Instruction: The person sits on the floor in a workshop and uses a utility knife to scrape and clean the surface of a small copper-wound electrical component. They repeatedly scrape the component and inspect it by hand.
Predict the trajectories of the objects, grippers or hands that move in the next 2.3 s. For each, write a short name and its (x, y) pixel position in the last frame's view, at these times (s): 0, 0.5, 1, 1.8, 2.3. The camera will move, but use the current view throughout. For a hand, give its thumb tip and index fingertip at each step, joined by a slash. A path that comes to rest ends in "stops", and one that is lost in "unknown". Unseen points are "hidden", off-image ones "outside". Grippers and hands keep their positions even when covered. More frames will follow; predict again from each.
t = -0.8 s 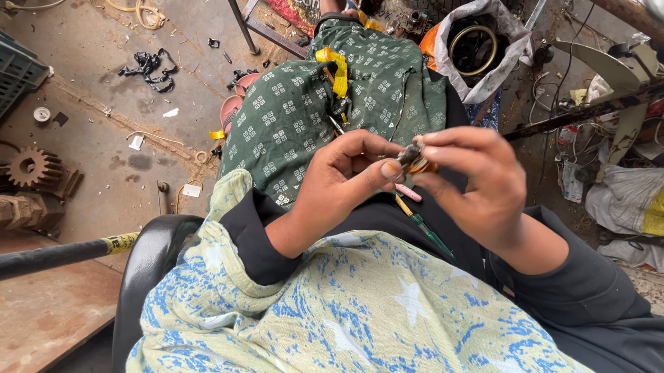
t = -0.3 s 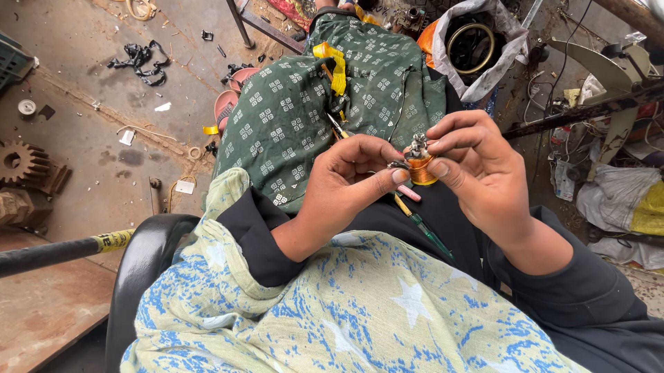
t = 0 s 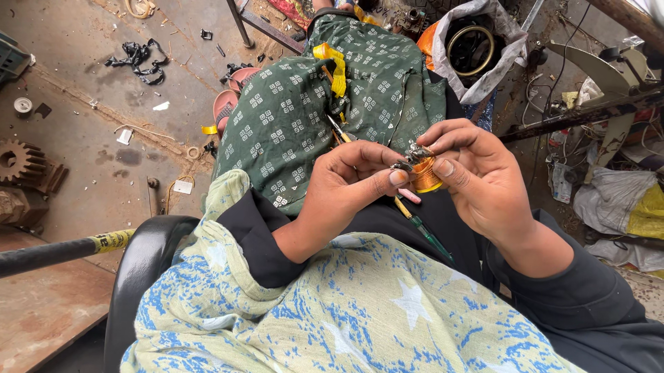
small copper-wound coil component: (422, 172) (418, 174) hidden hidden (395, 212)
left hand: (395, 175)/(402, 164) (406, 194)/(401, 161) (400, 176)/(403, 173) (408, 182)/(406, 174) (416, 178)/(423, 179)
right hand: (444, 164)/(438, 150) (442, 162)/(432, 153) (414, 182)/(422, 164) (424, 176)/(423, 170) (439, 151)/(437, 158)

